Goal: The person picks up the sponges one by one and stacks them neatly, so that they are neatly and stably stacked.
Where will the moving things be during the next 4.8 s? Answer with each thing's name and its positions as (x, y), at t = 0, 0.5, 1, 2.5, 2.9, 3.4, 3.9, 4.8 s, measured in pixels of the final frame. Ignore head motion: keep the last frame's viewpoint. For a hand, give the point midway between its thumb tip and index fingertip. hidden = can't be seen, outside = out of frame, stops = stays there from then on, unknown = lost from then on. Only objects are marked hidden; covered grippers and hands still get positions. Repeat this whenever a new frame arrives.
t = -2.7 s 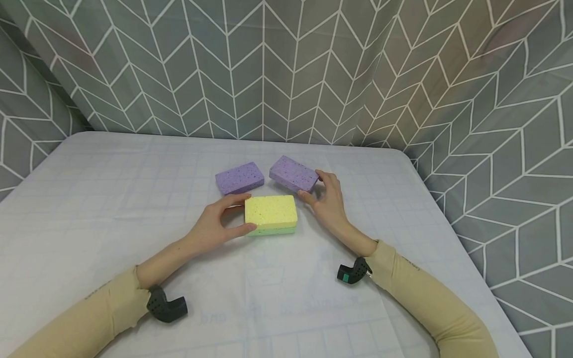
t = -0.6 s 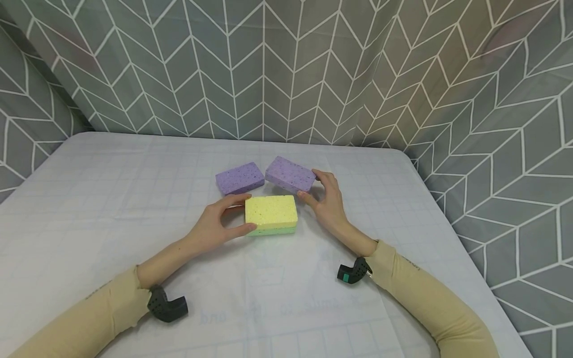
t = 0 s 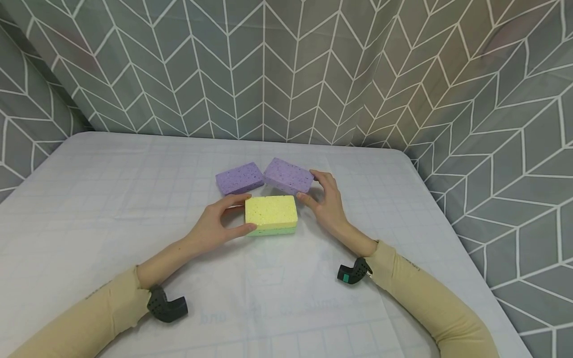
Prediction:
purple sponge: (288, 176) (287, 178) (287, 178) (285, 182) (282, 183) (280, 186) (278, 188) (276, 192)
right hand: (302, 183) (301, 184) (301, 184) (300, 185) (299, 187) (296, 189) (295, 191) (292, 192)

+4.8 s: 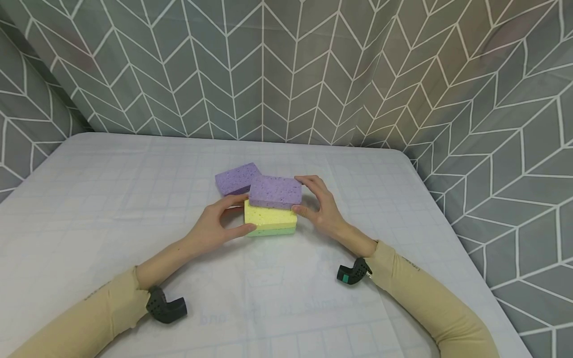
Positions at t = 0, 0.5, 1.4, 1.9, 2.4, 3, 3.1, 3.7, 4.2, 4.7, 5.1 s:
purple sponge: (276, 192) (275, 194) (275, 198) (275, 198) (275, 200) (274, 204) stops

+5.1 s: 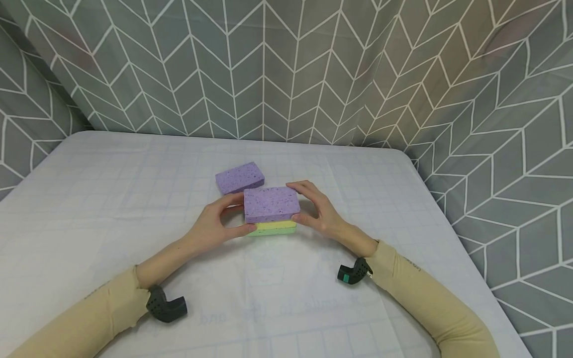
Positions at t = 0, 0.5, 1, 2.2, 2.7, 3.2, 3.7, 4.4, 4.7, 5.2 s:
left hand: (249, 213) (246, 209) (245, 209) (243, 208) (243, 206) (241, 205) (231, 194) (215, 181) stops

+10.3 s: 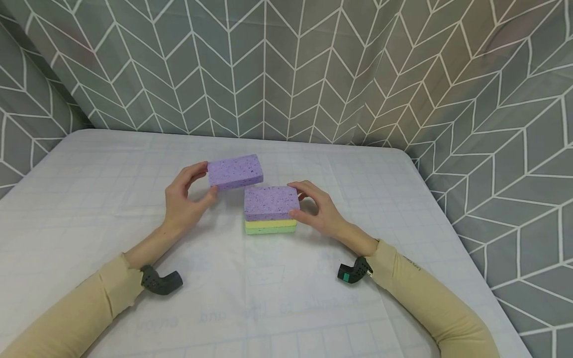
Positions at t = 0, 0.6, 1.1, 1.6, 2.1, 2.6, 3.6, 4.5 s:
purple sponge: (235, 172) (241, 178) (247, 184) (251, 187) (255, 189) (260, 192) (266, 193) (270, 194)
left hand: (207, 176) (212, 180) (217, 185) (221, 188) (226, 191) (229, 195) (235, 197) (239, 198)

